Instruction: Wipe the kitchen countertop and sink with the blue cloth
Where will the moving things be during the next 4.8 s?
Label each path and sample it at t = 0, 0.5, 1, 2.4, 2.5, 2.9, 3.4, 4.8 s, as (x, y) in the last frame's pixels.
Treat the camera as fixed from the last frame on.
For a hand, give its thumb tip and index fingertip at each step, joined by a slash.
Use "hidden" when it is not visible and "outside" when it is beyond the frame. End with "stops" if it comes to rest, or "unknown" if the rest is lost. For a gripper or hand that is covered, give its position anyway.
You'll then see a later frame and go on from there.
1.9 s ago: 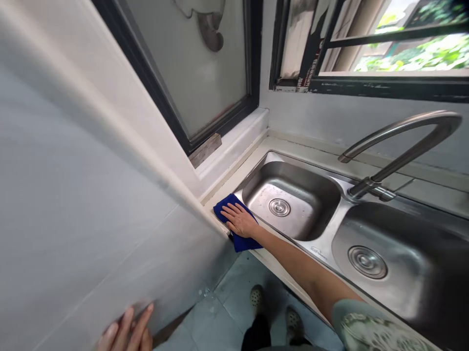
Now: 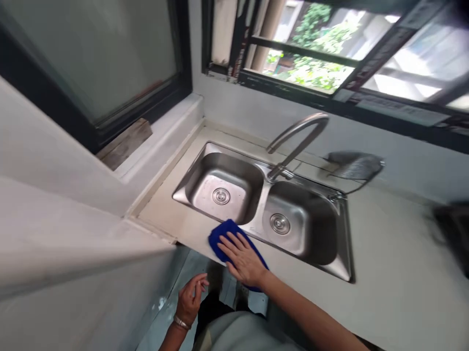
blue cloth: (234, 252) (263, 254) (349, 289) (363, 253) (366, 267) (369, 286) (363, 220) (362, 288)
left hand: (200, 282)/(206, 276) (219, 238)/(219, 232) (224, 232)/(224, 227) (221, 232)/(219, 228) (221, 232)/(220, 228) (222, 229)/(218, 226) (222, 230)/(220, 230) (223, 234)/(222, 232)
right hand: (229, 265)/(218, 245) (255, 274)/(248, 250) (342, 301)/(333, 277) (352, 249)/(342, 241) (354, 263)/(344, 252) (359, 281)/(351, 262) (357, 214)/(359, 201) (349, 279)/(340, 265)

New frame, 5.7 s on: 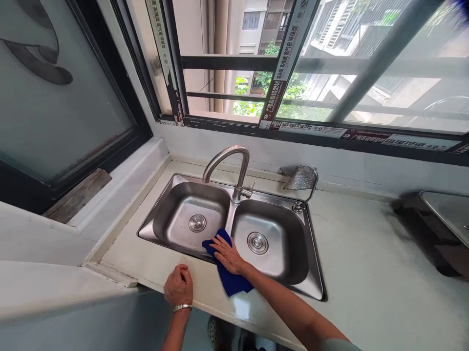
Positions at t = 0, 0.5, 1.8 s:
blue cloth: (228, 261) (227, 227) (285, 287)
right hand: (215, 252)/(209, 245) (224, 216)/(226, 207) (268, 282)/(265, 273)

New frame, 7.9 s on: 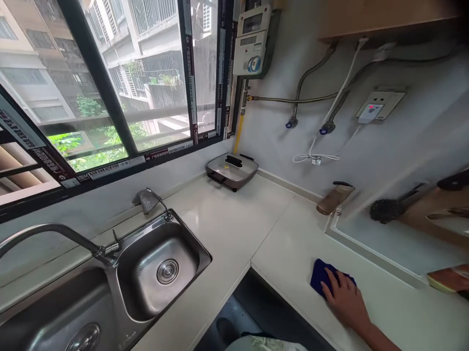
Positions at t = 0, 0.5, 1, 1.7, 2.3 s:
blue cloth: (331, 281) (272, 265) (237, 244) (183, 331) (219, 301)
right hand: (324, 282)/(328, 267) (264, 270)/(266, 254) (227, 249)/(230, 235) outside/(167, 336) (223, 321)/(205, 307)

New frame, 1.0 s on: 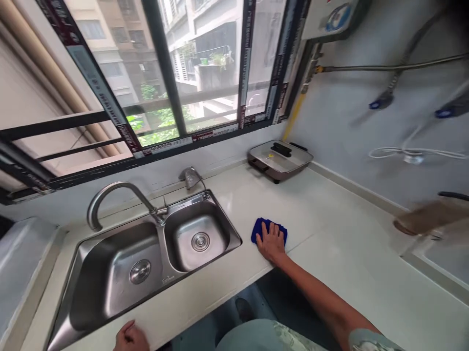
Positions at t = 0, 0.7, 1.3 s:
blue cloth: (269, 233) (209, 288) (242, 276)
left hand: (129, 328)/(131, 323) (122, 338)/(127, 331) (121, 340)/(127, 336)
right hand: (257, 235)/(263, 223) (206, 309)/(196, 285) (244, 294)/(230, 276)

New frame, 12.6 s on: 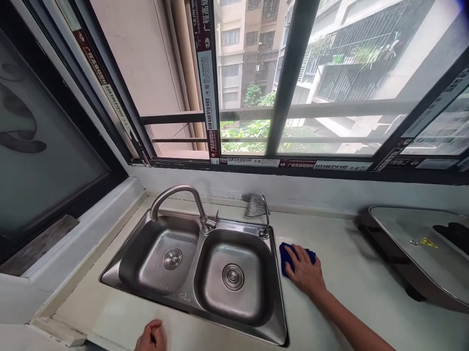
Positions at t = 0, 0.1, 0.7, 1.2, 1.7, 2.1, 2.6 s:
blue cloth: (297, 259) (300, 253) (308, 280) (323, 345) outside outside (289, 291)
right hand: (289, 263)/(286, 246) (289, 252)/(288, 238) (294, 277)/(293, 259) (307, 344)/(308, 316) outside/(291, 341) (285, 346)/(282, 326) (290, 284)/(282, 272)

